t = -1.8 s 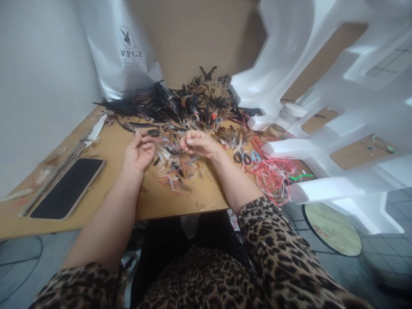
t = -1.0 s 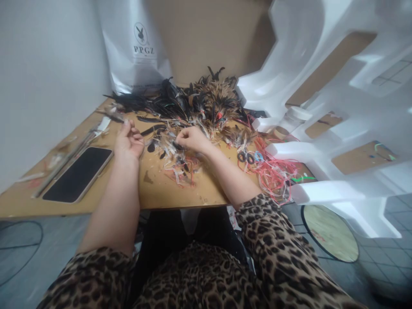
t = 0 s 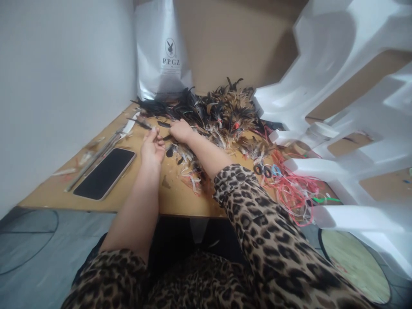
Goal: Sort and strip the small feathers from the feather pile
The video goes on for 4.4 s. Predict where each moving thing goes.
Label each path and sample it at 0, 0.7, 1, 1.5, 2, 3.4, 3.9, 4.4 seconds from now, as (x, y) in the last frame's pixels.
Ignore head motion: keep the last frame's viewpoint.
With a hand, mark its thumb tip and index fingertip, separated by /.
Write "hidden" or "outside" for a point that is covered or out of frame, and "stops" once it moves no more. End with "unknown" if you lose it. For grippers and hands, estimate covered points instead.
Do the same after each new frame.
small bunch of dark and brown feathers: (144, 125) (178, 131) (181, 131) (184, 132) (174, 128) (173, 129) (177, 132) (178, 130)
left hand: (156, 128)/(153, 131) (182, 140)/(179, 140) (185, 142)/(184, 140) (187, 145)/(187, 143) (178, 137)/(177, 137) (179, 136)/(177, 137) (181, 139)/(180, 140) (182, 140)/(180, 140)
right hand: (172, 132)/(172, 134) (188, 134)/(190, 137) (187, 136)/(187, 138) (187, 138)/(188, 139) (192, 133)/(193, 135) (188, 155)/(188, 155) (190, 145)/(190, 146) (192, 141)/(192, 141)

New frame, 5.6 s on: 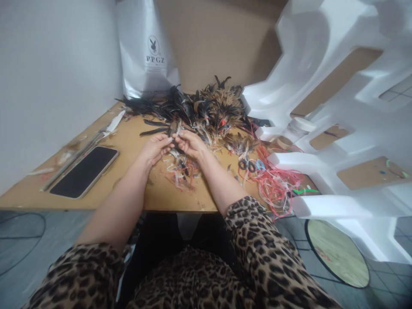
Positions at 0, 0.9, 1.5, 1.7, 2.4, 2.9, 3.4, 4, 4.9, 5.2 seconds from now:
small bunch of dark and brown feathers: (174, 128) (169, 127) (179, 130) (176, 132) (168, 128) (173, 126) (174, 128) (172, 129) (171, 129) (138, 116)
left hand: (173, 140)/(172, 139) (171, 138)/(171, 138) (171, 143)/(173, 141) (171, 142)/(171, 140) (168, 138)/(168, 136) (172, 138)/(172, 137) (174, 141)/(173, 141) (174, 140)/(174, 139) (173, 138)/(173, 140) (149, 126)/(149, 127)
right hand: (178, 135)/(180, 133) (173, 135)/(179, 136) (175, 135)/(181, 136) (175, 133)/(181, 135) (172, 134)/(179, 136) (176, 134)/(179, 137) (172, 134)/(175, 137) (176, 127)/(173, 134) (174, 127)/(168, 133) (174, 138)/(174, 139)

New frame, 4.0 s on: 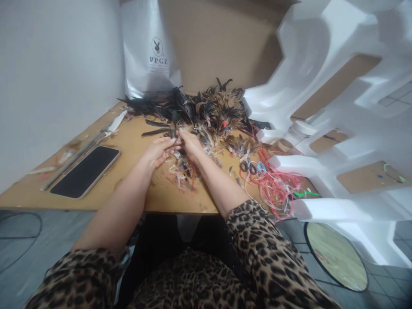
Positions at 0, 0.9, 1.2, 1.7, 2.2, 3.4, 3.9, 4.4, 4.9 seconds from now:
small bunch of dark and brown feathers: (174, 130) (174, 130) (141, 116) (134, 117) (130, 116) (162, 120) (177, 131) (180, 134) (176, 132)
left hand: (177, 141)/(177, 140) (176, 139)/(175, 141) (151, 127)/(152, 127) (145, 127)/(145, 128) (142, 126)/(142, 128) (166, 134)/(166, 134) (176, 142)/(174, 142) (178, 146)/(175, 145) (177, 145)/(176, 146)
right hand: (178, 128)/(175, 135) (177, 129)/(171, 134) (177, 139)/(176, 140) (171, 149)/(170, 149) (163, 150)/(165, 148) (176, 143)/(178, 143) (182, 150)/(180, 150) (185, 146)/(182, 146) (184, 137)/(184, 137)

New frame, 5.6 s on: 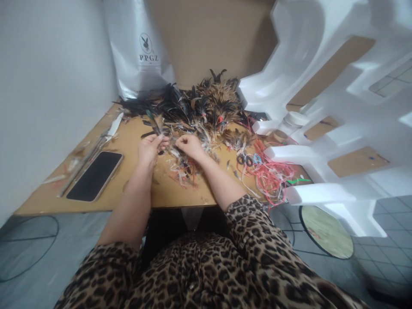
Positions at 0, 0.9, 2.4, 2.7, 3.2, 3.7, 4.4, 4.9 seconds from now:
small bunch of dark and brown feathers: (156, 124) (157, 126) (166, 129) (168, 130) stops
left hand: (164, 136)/(165, 138) (165, 137)/(165, 138) (171, 139)/(171, 140) (173, 141)/(173, 142) stops

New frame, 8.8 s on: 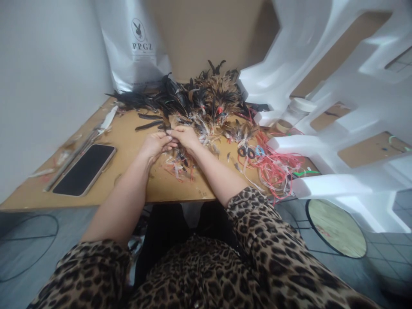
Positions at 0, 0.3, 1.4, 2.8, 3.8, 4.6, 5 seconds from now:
small bunch of dark and brown feathers: (165, 121) (166, 121) (160, 121) (163, 119) (143, 115) (157, 119) (162, 120)
left hand: (174, 138)/(175, 139) (174, 138)/(174, 139) (169, 135)/(170, 134) (166, 132)/(167, 134) (153, 128)/(155, 127) (166, 131)/(168, 132) (169, 132)/(168, 134)
right hand: (166, 130)/(172, 136) (167, 130)/(172, 137) (169, 137)/(167, 135) (172, 125)/(173, 129) (182, 134)/(181, 137) (170, 128)/(172, 130) (169, 132)/(172, 133)

